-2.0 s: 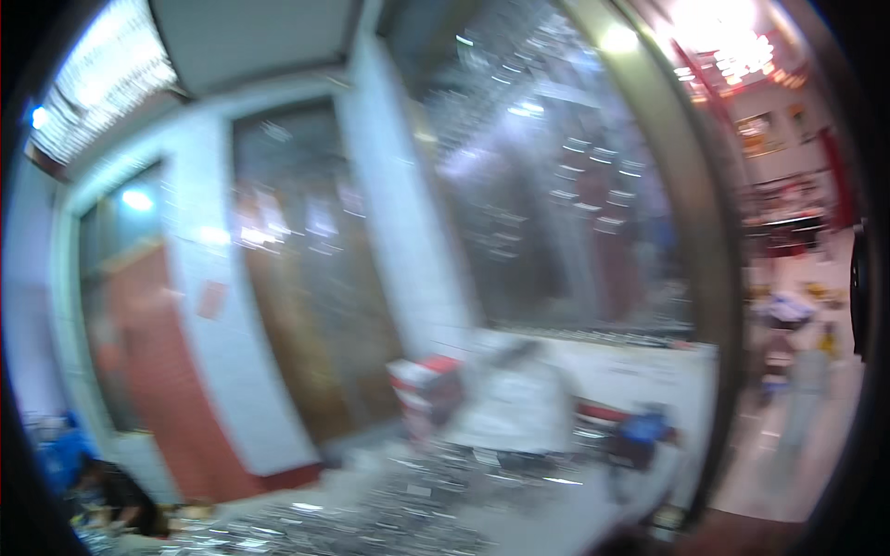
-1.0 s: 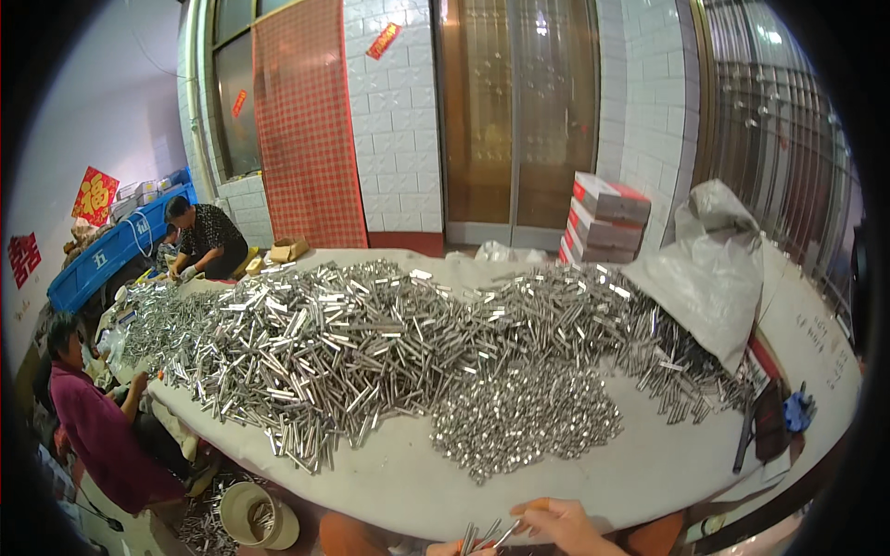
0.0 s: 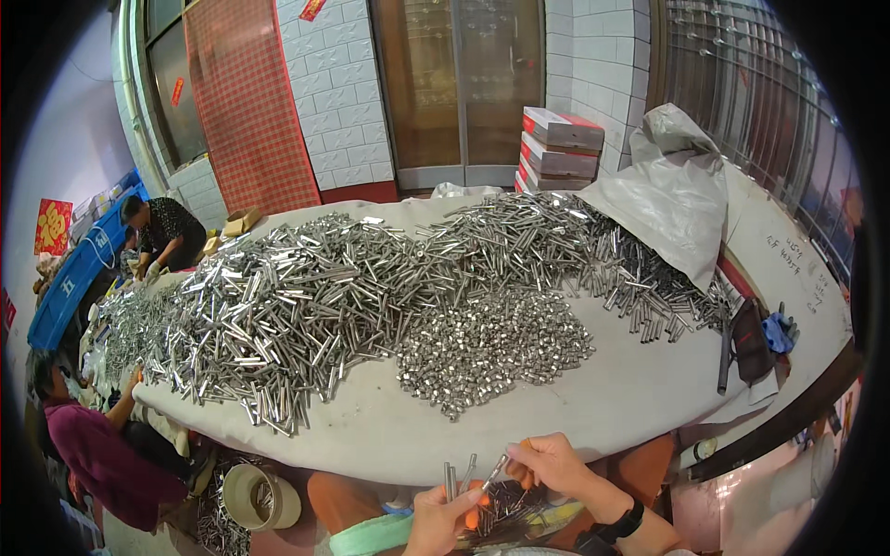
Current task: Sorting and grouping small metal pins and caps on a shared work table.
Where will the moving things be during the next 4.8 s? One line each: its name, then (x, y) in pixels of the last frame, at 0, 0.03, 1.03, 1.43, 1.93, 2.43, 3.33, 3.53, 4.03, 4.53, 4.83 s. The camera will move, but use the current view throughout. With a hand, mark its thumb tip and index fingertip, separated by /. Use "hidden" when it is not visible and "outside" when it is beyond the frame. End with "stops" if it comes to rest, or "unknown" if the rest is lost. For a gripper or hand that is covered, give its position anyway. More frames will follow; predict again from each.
bunch of thin metal pins: (456, 482) (458, 481) (464, 476) (467, 484) (466, 484) (466, 487) (464, 486) (462, 487) (457, 476) (444, 461) (445, 460)
shiny metal tube: (494, 473) (494, 473) (498, 471) (509, 474) (504, 482) (501, 489) (502, 483) (499, 483) (493, 469) (478, 452) (476, 457)
left hand: (479, 486)/(483, 496) (478, 485)/(483, 494) (483, 487)/(485, 482) (485, 496)/(488, 490) (485, 498)/(487, 490) (484, 500)/(487, 495) (487, 503)/(487, 493) (487, 499)/(487, 492) (481, 488)/(482, 481) (466, 469)/(466, 467) (466, 470)/(467, 468)
right hand: (506, 459)/(505, 463) (506, 458)/(505, 462) (513, 447)/(506, 455) (514, 461)/(514, 466) (516, 460)/(521, 471) (515, 472)/(517, 473) (522, 465)/(511, 468) (517, 463)/(509, 467) (510, 451)/(517, 450) (492, 425)/(499, 435) (484, 441)/(486, 447)

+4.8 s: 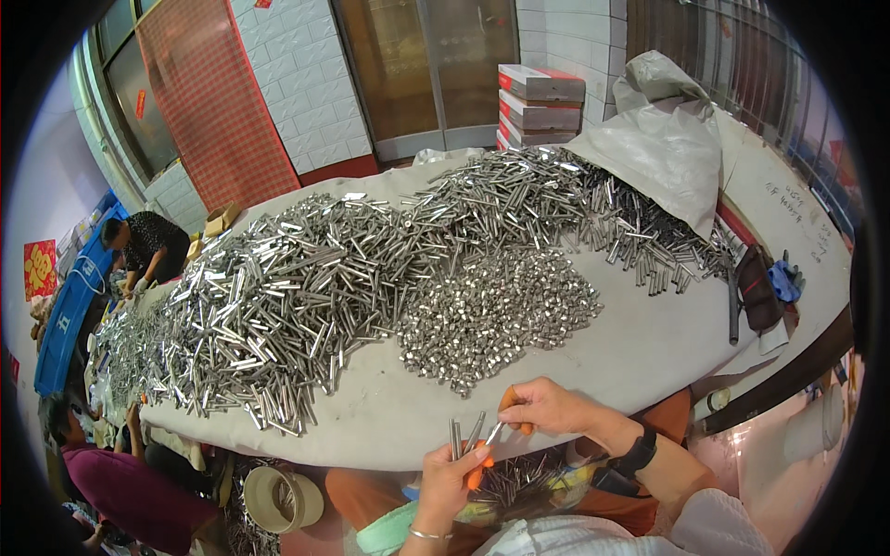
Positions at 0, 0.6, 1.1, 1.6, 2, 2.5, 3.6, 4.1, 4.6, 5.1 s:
shiny metal tube: (494, 432) (495, 432) (495, 428) (493, 427) (494, 421) (468, 410) (503, 436) stops
left hand: (485, 448)/(485, 445) (485, 447)/(487, 446) (485, 445)/(487, 440) (484, 442)/(487, 440) (486, 437)/(489, 435) (477, 432)/(479, 428) (499, 456)/(499, 450) stops
right hand: (501, 416)/(503, 421) (505, 418)/(501, 418) (505, 412)/(500, 411) (505, 413)/(496, 403) (501, 405)/(501, 401) (506, 411)/(502, 404) (517, 418)/(516, 416) (511, 413)/(524, 421) (516, 412)/(525, 432) (551, 396)/(527, 389)

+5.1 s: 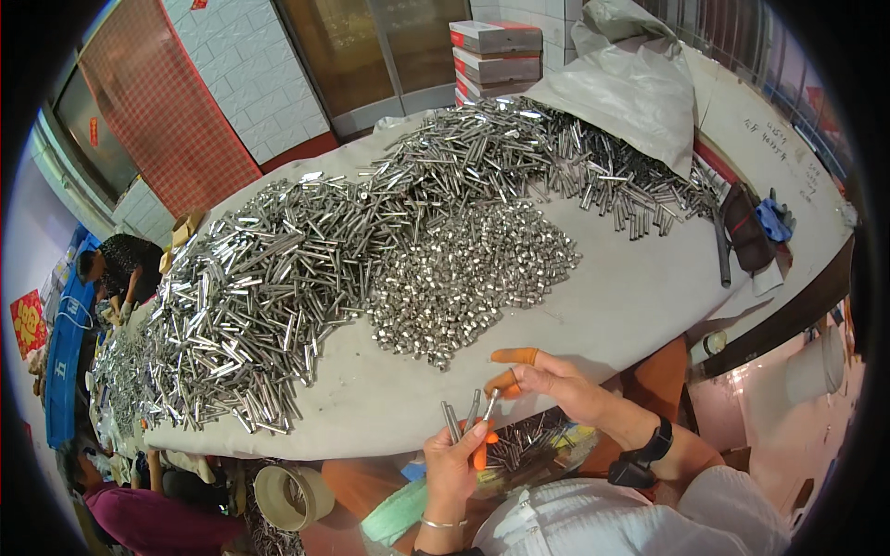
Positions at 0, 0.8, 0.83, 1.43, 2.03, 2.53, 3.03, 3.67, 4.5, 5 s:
bunch of thin metal pins: (458, 421) (455, 415) (455, 413) (463, 419) (455, 433) (424, 433) (422, 437) (424, 434) (442, 435) (445, 437)
shiny metal tube: hidden (615, 220) (614, 220) (511, 359) (477, 414) (447, 411) (444, 417) (448, 413) (470, 418) (475, 420)
small metal cap: hidden hidden hidden hidden hidden hidden (445, 355) (449, 394) (475, 404) (480, 406)
left hand: (482, 425)/(483, 422) (471, 423)/(484, 420) (470, 422)/(484, 419) (480, 432)/(489, 426) (484, 438)/(491, 432) (446, 432)/(456, 429) (442, 430)/(453, 430) (446, 432)/(455, 428) (468, 437)/(470, 433) (471, 438)/(475, 434)
right hand: (531, 361)/(506, 355) (618, 225)/(620, 220) (618, 225)/(620, 220) (535, 337)/(527, 335) (486, 405)/(486, 404) (457, 359)/(455, 356) (462, 368)/(458, 364) (451, 385)/(448, 382) (476, 398)/(478, 400) (474, 399)/(489, 403)

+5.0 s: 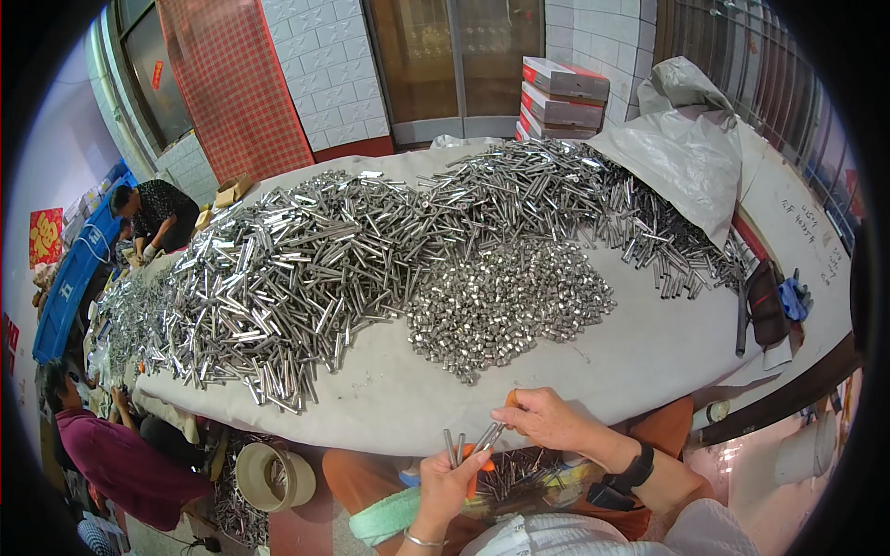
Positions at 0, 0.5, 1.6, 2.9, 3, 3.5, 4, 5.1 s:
small metal cap: (501, 424) (500, 416) (494, 408) (491, 419) (490, 422) (490, 414) (503, 422) (519, 431)
right hand: (498, 416)/(508, 423) (503, 409)/(502, 415) (500, 410)/(494, 400) (498, 414)/(489, 414) (495, 413)/(493, 418) (506, 403)/(508, 424) (531, 391)/(506, 386) (615, 326)/(611, 326)

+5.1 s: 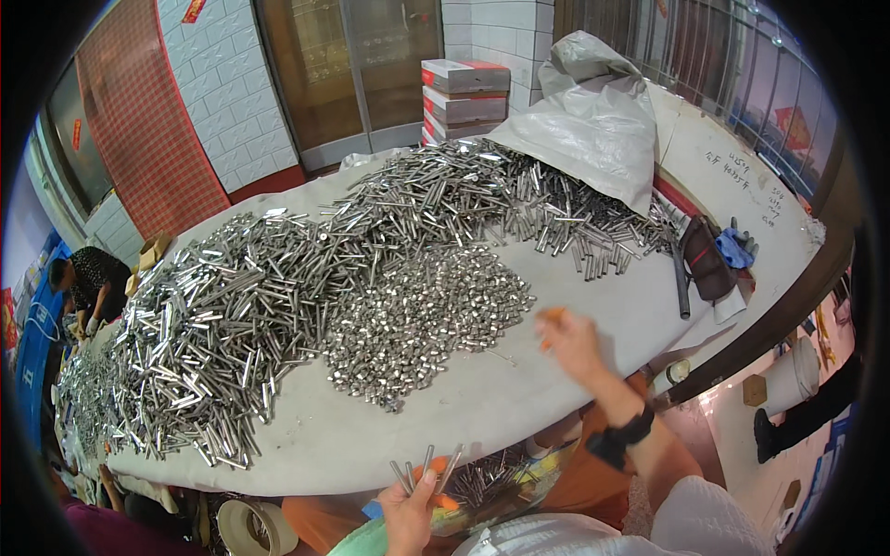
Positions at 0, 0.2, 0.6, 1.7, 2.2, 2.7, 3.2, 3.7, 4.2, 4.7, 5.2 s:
bunch of thin metal pins: (412, 475) (413, 467) (413, 462) (409, 475) (397, 473) (417, 470) (416, 472) (420, 467) (399, 471) (411, 468) (430, 467)
shiny metal tube: hidden (582, 256) (563, 263) (444, 457) (427, 454) (453, 455) (450, 457) (452, 454) (435, 452) (449, 450) (474, 466)
small metal cap: hidden hidden hidden hidden (447, 368) (459, 441) (457, 446) (459, 439) (440, 439) (455, 439) (486, 455)
left hand: (432, 475)/(439, 472) (432, 469)/(443, 466) (430, 462)/(445, 463) (440, 475)/(447, 468) (423, 468)/(436, 468) (445, 469)/(455, 464) (444, 469)/(451, 463) (446, 466)/(455, 464) (433, 468)/(444, 465) (440, 464)/(449, 458) (455, 464)/(466, 462)
right hand: (541, 322)/(538, 322) (585, 270)/(594, 264) (572, 278)/(573, 278) (445, 432)/(451, 429) (460, 373)/(455, 369) (464, 435)/(456, 433) (455, 436)/(467, 439) (460, 430)/(467, 442) (473, 418)/(449, 404) (483, 414)/(463, 402) (546, 335)/(540, 333)

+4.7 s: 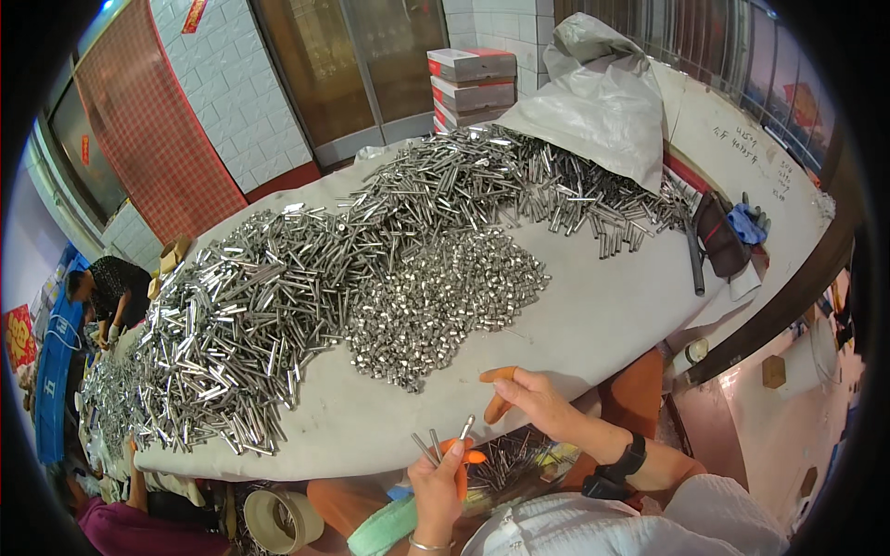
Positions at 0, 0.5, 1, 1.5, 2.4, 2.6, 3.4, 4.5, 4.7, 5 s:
bunch of thin metal pins: (430, 448) (448, 446) (433, 437) (437, 443) (413, 459) (400, 464) (391, 462) (398, 459) (400, 460) (412, 459)
shiny metal tube: (466, 430) (491, 445) hidden hidden hidden hidden hidden hidden hidden hidden
small metal cap: (471, 418) (503, 434) hidden hidden hidden hidden hidden hidden hidden hidden
shiny metal tube: hidden hidden (610, 251) (489, 382) (441, 447) (425, 443) (414, 441) (425, 442) (428, 445) (436, 448)
small metal cap: hidden hidden hidden hidden hidden hidden (421, 378) (425, 428) (429, 433) (438, 438)
left hand: (457, 443)/(466, 438) (472, 443)/(483, 442) (449, 439)/(466, 436) (455, 446)/(473, 441) (445, 453)/(453, 448) (429, 455)/(442, 450) (416, 451)/(429, 448) (427, 452)/(434, 447) (432, 454)/(437, 447) (439, 457)/(441, 450)
right hand: (497, 391)/(478, 381) (559, 315)/(553, 313) (619, 247)/(626, 236) (490, 389)/(484, 352) (441, 432)/(446, 428) (430, 396)/(435, 383) (428, 390)/(431, 383) (431, 427)/(422, 422) (433, 431)/(425, 429) (443, 433)/(445, 431)

